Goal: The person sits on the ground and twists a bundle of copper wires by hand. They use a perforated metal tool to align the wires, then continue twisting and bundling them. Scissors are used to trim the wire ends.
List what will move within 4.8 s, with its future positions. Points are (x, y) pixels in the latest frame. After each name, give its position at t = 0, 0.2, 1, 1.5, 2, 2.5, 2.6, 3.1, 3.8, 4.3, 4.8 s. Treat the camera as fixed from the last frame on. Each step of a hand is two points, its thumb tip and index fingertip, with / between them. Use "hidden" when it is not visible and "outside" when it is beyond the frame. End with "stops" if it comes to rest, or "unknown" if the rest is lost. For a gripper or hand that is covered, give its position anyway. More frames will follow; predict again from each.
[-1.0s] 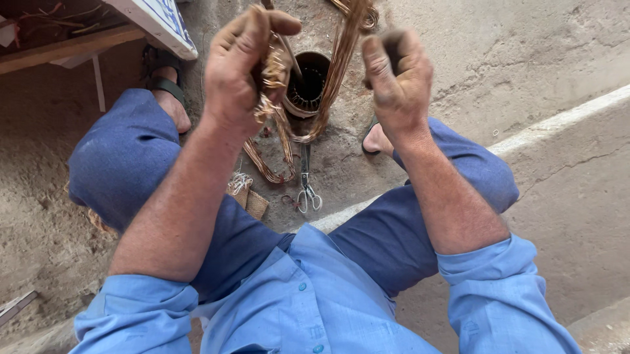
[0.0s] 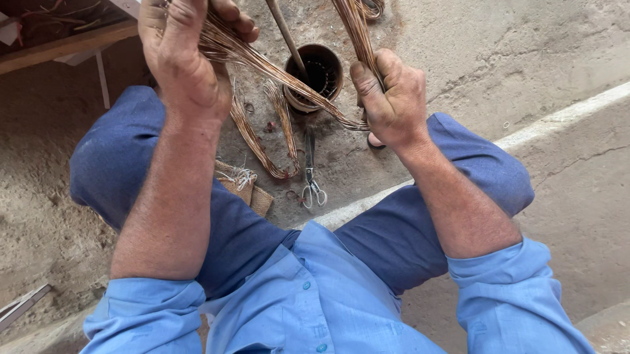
looped bundle of copper wire: (300, 88) (296, 89) (309, 74) (427, 62) (301, 98) (269, 149) (279, 148) (279, 139) (294, 131) (294, 136) (297, 140)
left hand: outside outside/(205, 2) (216, 1)/outside (282, 71)/(276, 67) (314, 131)/(315, 119) (277, 175)/(287, 165) (278, 176)/(290, 166) (269, 117)/(288, 111) (283, 115)/(299, 114) (284, 118)/(300, 118) (288, 118)/(305, 120)
right hand: (354, 64)/(363, 83) (352, 71)/(361, 83) (370, 47)/(377, 63) (449, 35)/(442, 51) (313, 148)/(314, 128) (358, 140)/(337, 121) (341, 153)/(319, 139) (334, 141)/(331, 129) (322, 141)/(327, 138) (303, 175)/(296, 169) (303, 173)/(297, 171)

